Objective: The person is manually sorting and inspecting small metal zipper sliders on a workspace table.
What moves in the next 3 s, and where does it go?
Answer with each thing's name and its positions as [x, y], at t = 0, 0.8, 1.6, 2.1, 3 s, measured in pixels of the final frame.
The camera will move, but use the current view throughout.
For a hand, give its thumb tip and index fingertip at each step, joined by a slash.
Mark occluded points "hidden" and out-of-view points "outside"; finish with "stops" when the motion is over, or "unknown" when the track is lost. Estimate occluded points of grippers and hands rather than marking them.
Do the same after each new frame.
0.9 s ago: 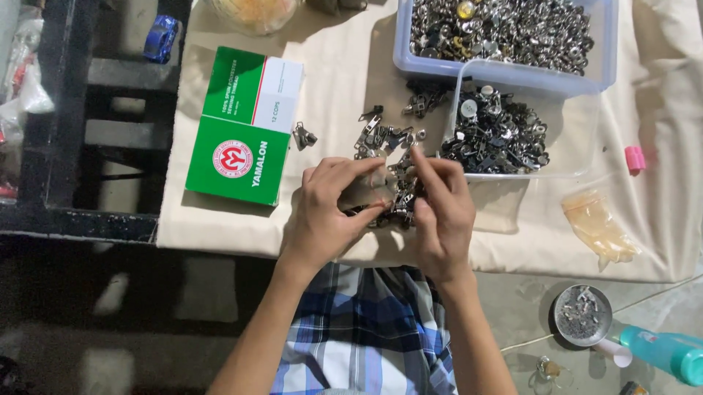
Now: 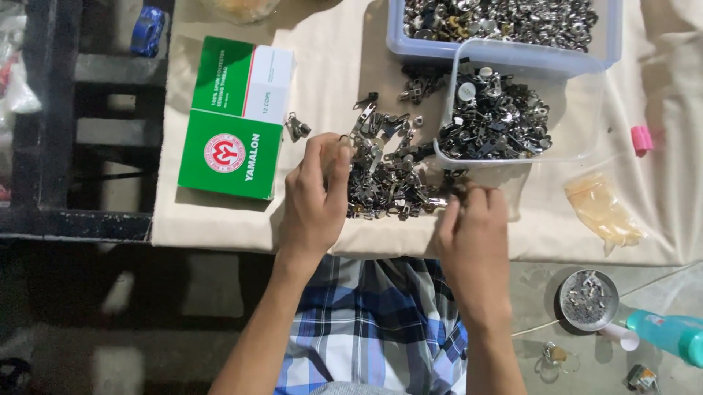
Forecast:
small clear plastic bag: [344, 160] [351, 165] [359, 184] [355, 186] [357, 176]
small metal zipper slider: hidden hidden [400, 173] [385, 179] hidden
left hand: [348, 150]/[348, 143] [338, 150]/[366, 145] [382, 186]/[378, 155] [361, 188]/[375, 156] [375, 177]/[363, 141]
right hand: [453, 203]/[458, 191] [377, 200]/[404, 166] [408, 183]/[401, 158] [387, 188]/[387, 172] [400, 186]/[399, 178]

